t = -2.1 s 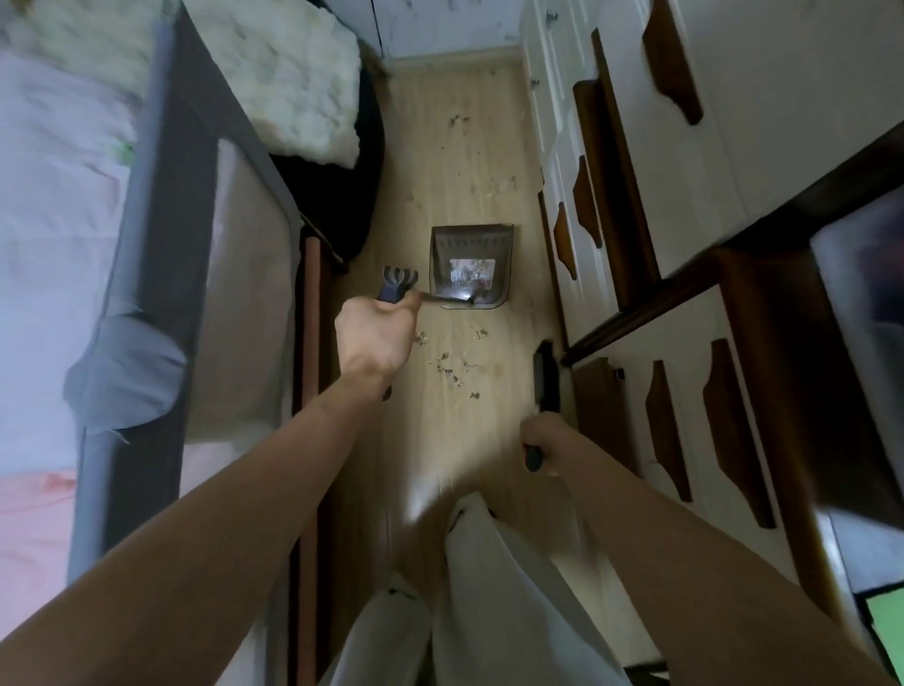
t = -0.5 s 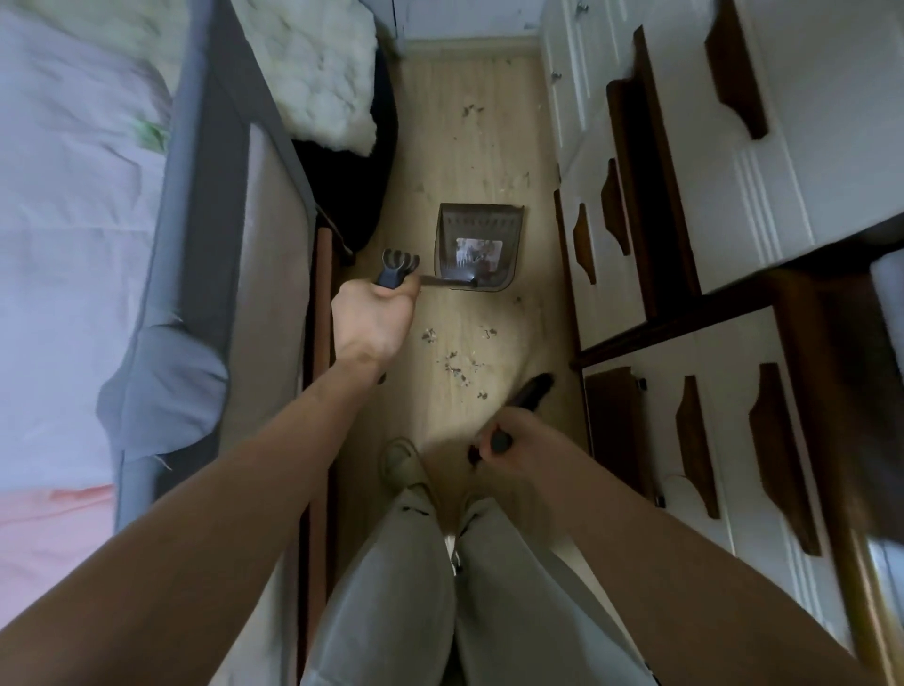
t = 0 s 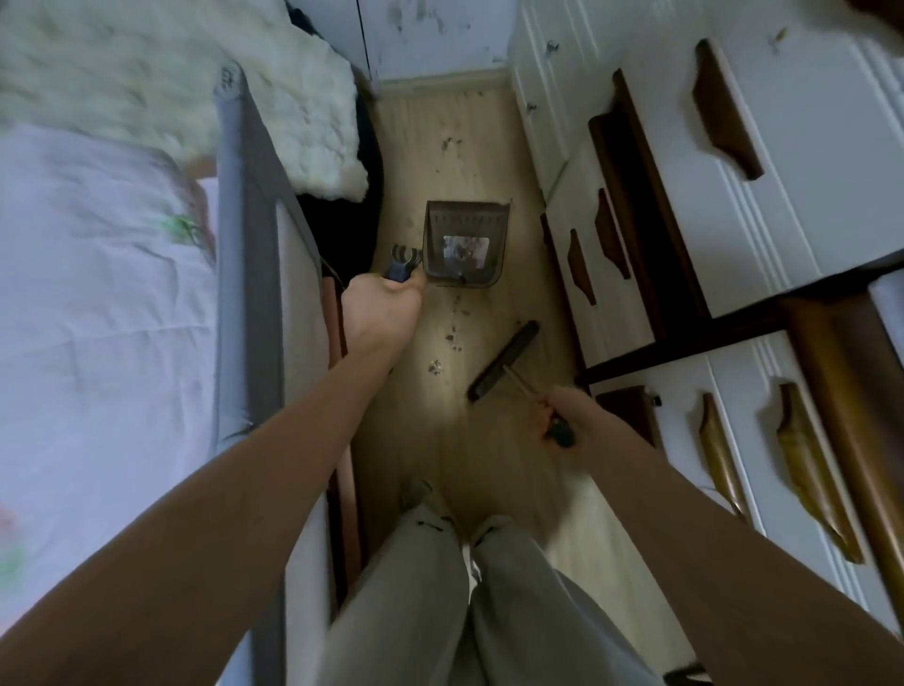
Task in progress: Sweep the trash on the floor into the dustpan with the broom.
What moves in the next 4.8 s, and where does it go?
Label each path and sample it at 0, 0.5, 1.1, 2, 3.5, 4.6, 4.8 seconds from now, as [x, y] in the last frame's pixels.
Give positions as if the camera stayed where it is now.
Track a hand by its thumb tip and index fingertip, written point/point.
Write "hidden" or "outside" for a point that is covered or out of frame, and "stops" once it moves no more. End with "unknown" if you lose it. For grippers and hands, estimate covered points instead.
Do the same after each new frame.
gray long-handled dustpan: [465, 246] [432, 222] [466, 196] [517, 292] [532, 146] [462, 107] [459, 76]
black broom with metal handle: [515, 401] [465, 356] [487, 362] [522, 488] [441, 369] [384, 315] [426, 286]
left hand: [420, 266]/[415, 302] [379, 252]/[373, 282] [404, 239]/[412, 279] [472, 361]/[467, 398] [441, 229]/[448, 267] [372, 147]/[362, 175] [376, 115]/[365, 141]

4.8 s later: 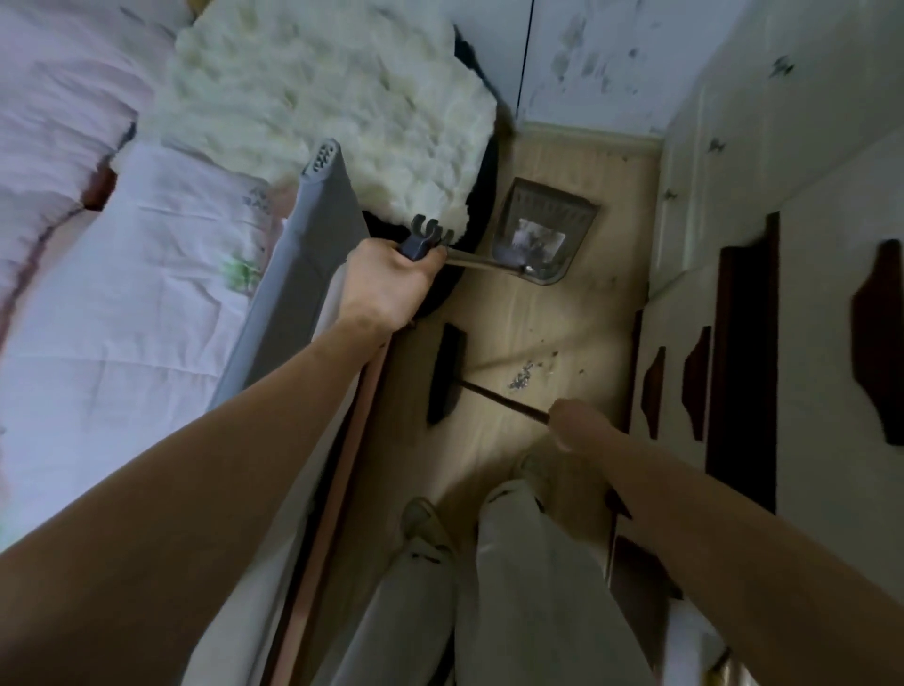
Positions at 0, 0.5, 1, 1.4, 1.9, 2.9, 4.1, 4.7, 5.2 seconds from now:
gray long-handled dustpan: [541, 235] [548, 165] [557, 179] [606, 138] [641, 111] [652, 92] [563, 1] outside outside
black broom with metal handle: [460, 382] [411, 382] [495, 362] [474, 326] [572, 275] [570, 288] [498, 184] [521, 156] [533, 169]
left hand: [441, 244]/[412, 277] [441, 208]/[425, 242] [461, 201]/[441, 238] [493, 174]/[476, 212] [541, 133]/[524, 164] [539, 106]/[520, 143] [484, 26]/[461, 46] outside/[462, 24] outside
right hand: [555, 420]/[554, 421] [514, 392]/[498, 384] [608, 392]/[606, 398] [592, 329]/[584, 332] [657, 323]/[659, 330] [672, 355]/[666, 358] [581, 231]/[581, 239] [571, 206]/[571, 213] [630, 239]/[625, 248]

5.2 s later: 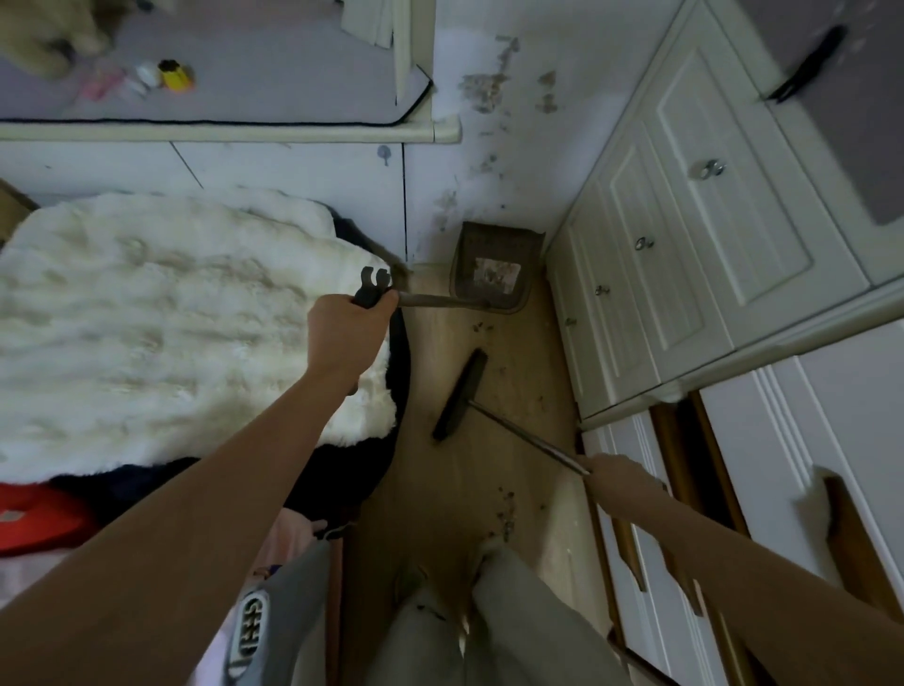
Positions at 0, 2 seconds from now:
gray long-handled dustpan: [494, 269] [482, 174]
black broom with metal handle: [470, 403] [492, 295]
left hand: [392, 287]/[375, 328] [411, 130]/[386, 139]
right hand: [596, 479]/[590, 480] [561, 318]/[561, 329]

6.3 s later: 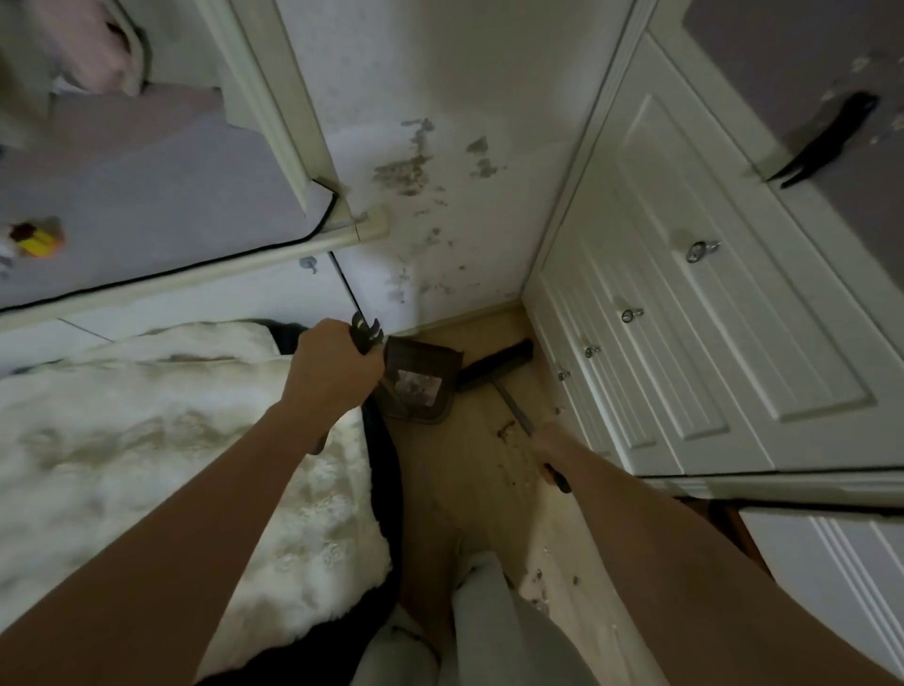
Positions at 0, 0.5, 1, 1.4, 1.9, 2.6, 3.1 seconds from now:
gray long-handled dustpan: [417, 380] [426, 395] [434, 371] [451, 425] [435, 496] [477, 469] [482, 448]
black broom with metal handle: [496, 373] [510, 396] [512, 345] [554, 458] [549, 577] [524, 395] [567, 426]
left hand: [371, 341]/[354, 366] [403, 335]/[390, 350] [401, 342]/[398, 357] [459, 393]/[452, 406] [452, 503]/[455, 520] [460, 457]/[462, 475] [496, 469]/[504, 490]
right hand: [540, 453]/[533, 461] [599, 487]/[583, 495] [561, 439]/[553, 438] [580, 552]/[576, 561] outside [571, 473]/[563, 470] [610, 542]/[610, 536]

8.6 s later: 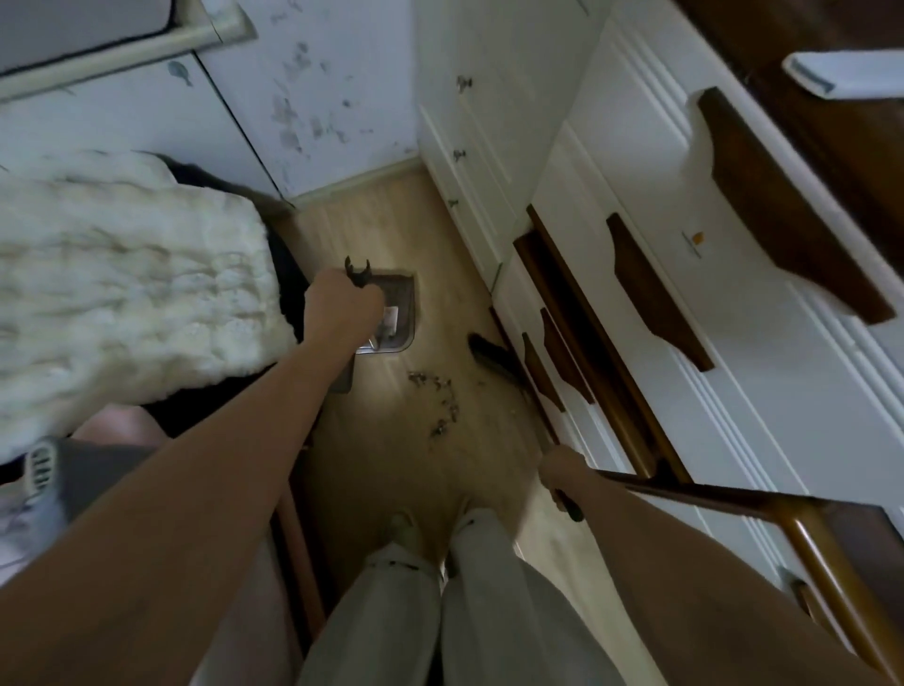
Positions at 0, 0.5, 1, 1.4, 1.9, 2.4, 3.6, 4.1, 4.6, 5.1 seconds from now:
gray long-handled dustpan: [388, 314] [385, 332] [365, 335] [325, 291] [338, 290] [356, 362] [378, 616] [451, 676] outside [465, 604]
black broom with metal handle: hidden [479, 416] [452, 441] [429, 341] [424, 395] [444, 443] [425, 608] [518, 600] [527, 535] [496, 432]
left hand: [367, 287]/[359, 302] [365, 306]/[363, 313] [335, 303]/[331, 309] [288, 299]/[286, 312] [303, 325]/[304, 323] [314, 399]/[321, 407] [334, 657]/[342, 648] [395, 651]/[397, 646] [439, 670]/[435, 676] [395, 603]/[381, 617]

